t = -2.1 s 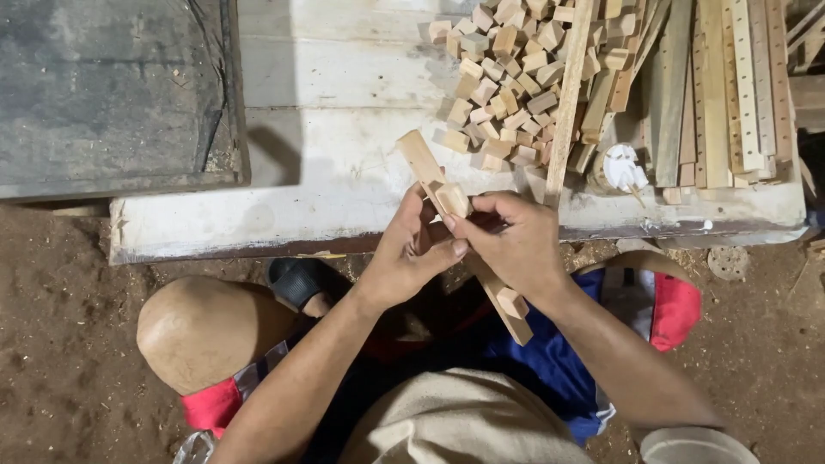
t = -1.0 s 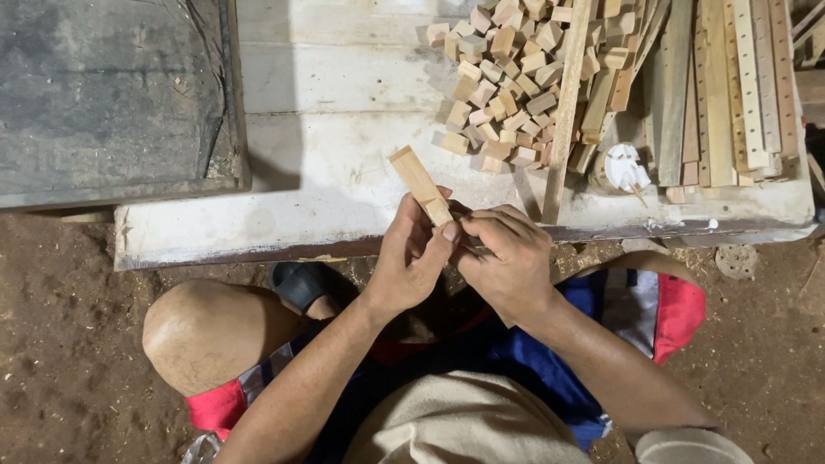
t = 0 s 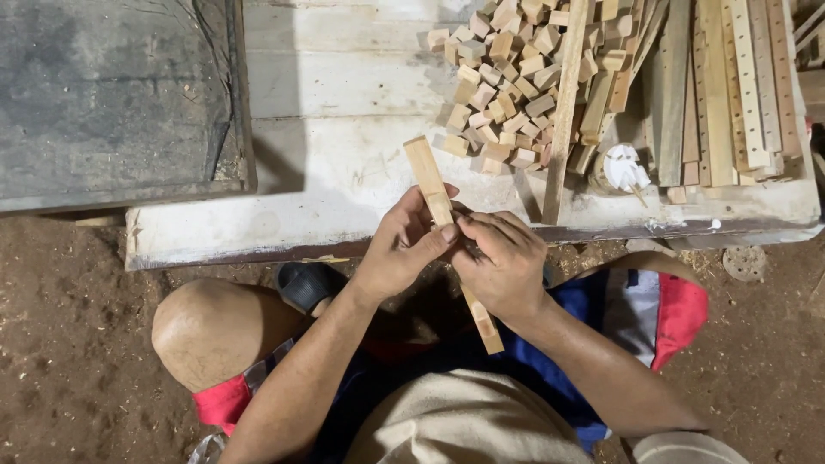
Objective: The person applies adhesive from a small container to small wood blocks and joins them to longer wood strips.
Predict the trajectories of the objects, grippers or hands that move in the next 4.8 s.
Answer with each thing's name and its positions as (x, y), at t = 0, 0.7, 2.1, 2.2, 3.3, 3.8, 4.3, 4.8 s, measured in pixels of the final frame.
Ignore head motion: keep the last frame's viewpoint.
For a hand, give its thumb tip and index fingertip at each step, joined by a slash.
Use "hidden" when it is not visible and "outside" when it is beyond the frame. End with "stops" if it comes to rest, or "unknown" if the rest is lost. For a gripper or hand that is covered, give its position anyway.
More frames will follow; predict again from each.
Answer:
wood strip with two blocks attached: (454, 245) (467, 244) (454, 243) (455, 247) (457, 251) (403, 214) (188, 144) (94, 157)
left hand: (457, 234)/(459, 193) (458, 233)/(462, 180) (450, 220)/(451, 193) (456, 217)/(461, 190) (465, 197)/(455, 186) (400, 224)/(392, 205) (215, 183)/(194, 177) (98, 192)/(97, 200)
right hand: (448, 222)/(457, 226) (457, 222)/(468, 207) (445, 234)/(462, 214) (453, 230)/(462, 193) (445, 204)/(447, 207) (399, 199)/(406, 204) (169, 132)/(194, 138) (92, 154)/(120, 154)

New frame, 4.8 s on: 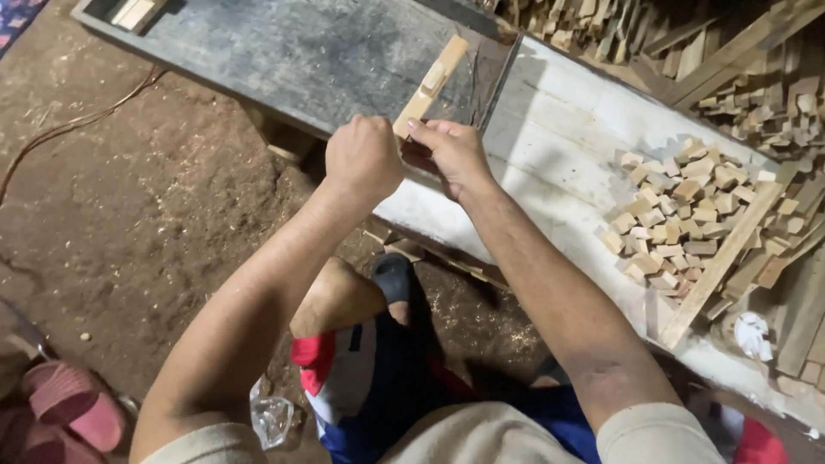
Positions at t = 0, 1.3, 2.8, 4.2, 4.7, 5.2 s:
wood strip with two blocks attached: (402, 126) outside outside hidden hidden hidden
left hand: (392, 148)/(381, 151) outside (169, 30)/(147, 14) (555, 201)/(551, 193) (629, 263)/(629, 250) (696, 292)/(701, 273)
right hand: (404, 124)/(411, 132) outside outside (568, 197)/(563, 182) (651, 258)/(643, 257) (738, 296)/(736, 287)

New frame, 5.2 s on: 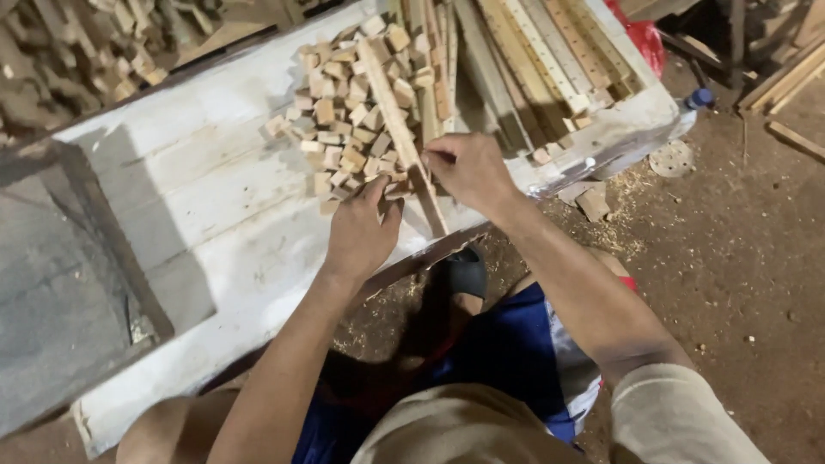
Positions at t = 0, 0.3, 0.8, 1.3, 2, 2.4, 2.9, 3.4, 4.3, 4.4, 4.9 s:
gray-green wood strip: (487, 71) (491, 57) (492, 58) (345, 124) (283, 205) stops
reddish wood strip with holes: (576, 32) (576, 32) (576, 32) (576, 32) (576, 32) (576, 32) (559, 5) (560, 1) (409, 45) (355, 75) (266, 213)
left hand: (398, 204)/(391, 179) (456, 169)/(446, 148) (478, 155)/(469, 140) (364, 159)/(346, 149) (314, 233)/(299, 226) (388, 161)/(384, 150) (563, 114)/(554, 102) (566, 106)/(552, 96) (424, 78)/(411, 64) (382, 111)/(375, 100) (285, 232)/(268, 228)
right hand: (424, 171)/(419, 164) (512, 123)/(511, 119) (528, 116)/(522, 126) (397, 222)/(408, 206) (363, 254)/(358, 249) (438, 152)/(435, 143) (596, 79)/(607, 68) (586, 89)/(593, 83) (496, 149)/(489, 152) (436, 169)/(433, 161) (318, 268)/(336, 272)

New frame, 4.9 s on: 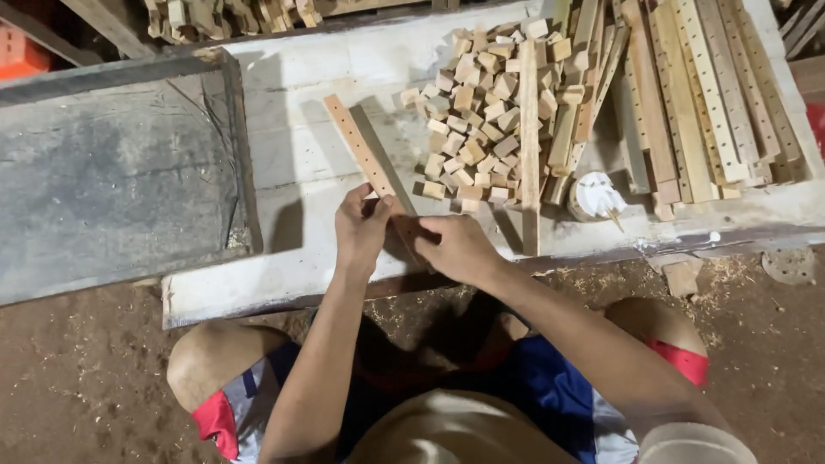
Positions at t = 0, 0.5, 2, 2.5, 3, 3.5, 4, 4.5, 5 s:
pale pinkish wood strip: (727, 77) (727, 77) (760, 51) (439, 91) (342, 175) (349, 194) stops
cream wood strip with holes: (709, 90) (709, 90) (709, 90) (709, 90) (709, 90) (709, 90) (732, 72) (734, 65) (586, 51)
left hand: (385, 198)/(369, 188) (387, 207)/(380, 204) (755, 95)/(714, 91) (455, 141)/(455, 145) (363, 214)/(357, 205) (371, 205)/(360, 197) (693, 135)/(680, 119) (729, 128)/(705, 122) (590, 107)/(568, 93)
right hand: (406, 242)/(420, 252) (415, 260)/(413, 264) (790, 140)/(754, 158) (495, 199)/(493, 191) (399, 255)/(410, 261) (412, 232)/(400, 225) (720, 158)/(734, 137) (727, 162)/(729, 155) (607, 168)/(625, 146)

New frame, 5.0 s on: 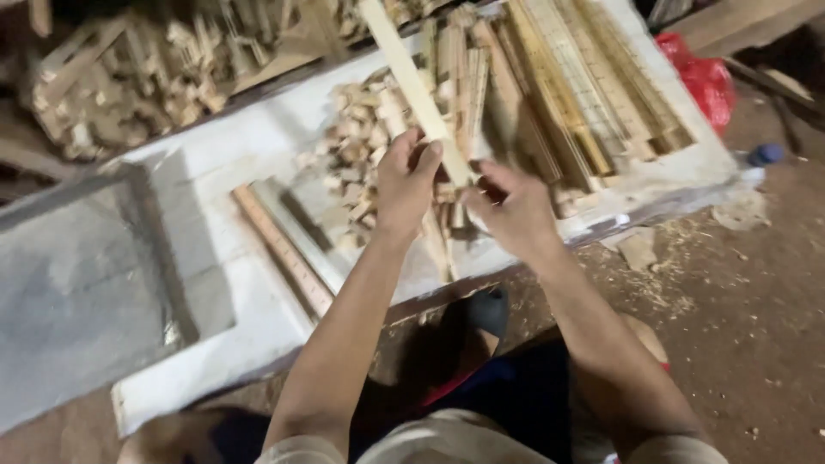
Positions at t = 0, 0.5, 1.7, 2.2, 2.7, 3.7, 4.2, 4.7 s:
cream wood strip with holes: (415, 93) (312, 215) (312, 224) stops
yellowish wood strip: (559, 97) (559, 97) (547, 108) (529, 116) (348, 150) (237, 279) stops
left hand: (431, 144)/(418, 131) (345, 253)/(344, 260) (573, 165)/(563, 158) (538, 145)/(524, 142) (359, 176)/(354, 163) (254, 275)/(235, 266) (247, 242)/(283, 231) (313, 262)/(317, 250)
right hand: (467, 193)/(483, 166) (391, 279)/(387, 281) (579, 196)/(588, 184) (568, 199)/(579, 182) (406, 262)/(425, 225) (292, 331)/(290, 325) (360, 272)/(361, 266) (403, 243)/(403, 231)

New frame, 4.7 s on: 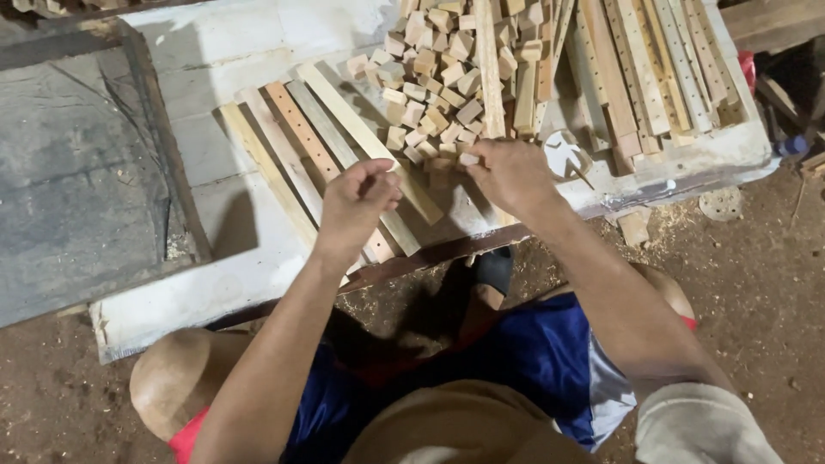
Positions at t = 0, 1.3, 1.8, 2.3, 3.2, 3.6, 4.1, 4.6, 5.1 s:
small pale wood block: hidden (355, 166) (396, 189) (406, 196) (373, 188) (367, 188) (369, 186) (402, 200) (408, 205)
small tan wood block: hidden (402, 124) (416, 180) (427, 191) hidden hidden hidden hidden hidden
left hand: (393, 180)/(391, 169) (351, 173)/(346, 153) (405, 196)/(399, 169) (414, 220)/(415, 179) (380, 202)/(370, 175) (373, 204)/(365, 175) (374, 205)/(368, 176) (407, 206)/(399, 191) (416, 210)/(418, 187)
right hand: (471, 179)/(470, 166) (412, 129)/(415, 134) (428, 181)/(428, 185) (436, 193)/(438, 199) (438, 215)/(424, 205) (436, 163)/(442, 148) (427, 165)/(441, 151) (470, 195)/(464, 161) (444, 215)/(459, 194)

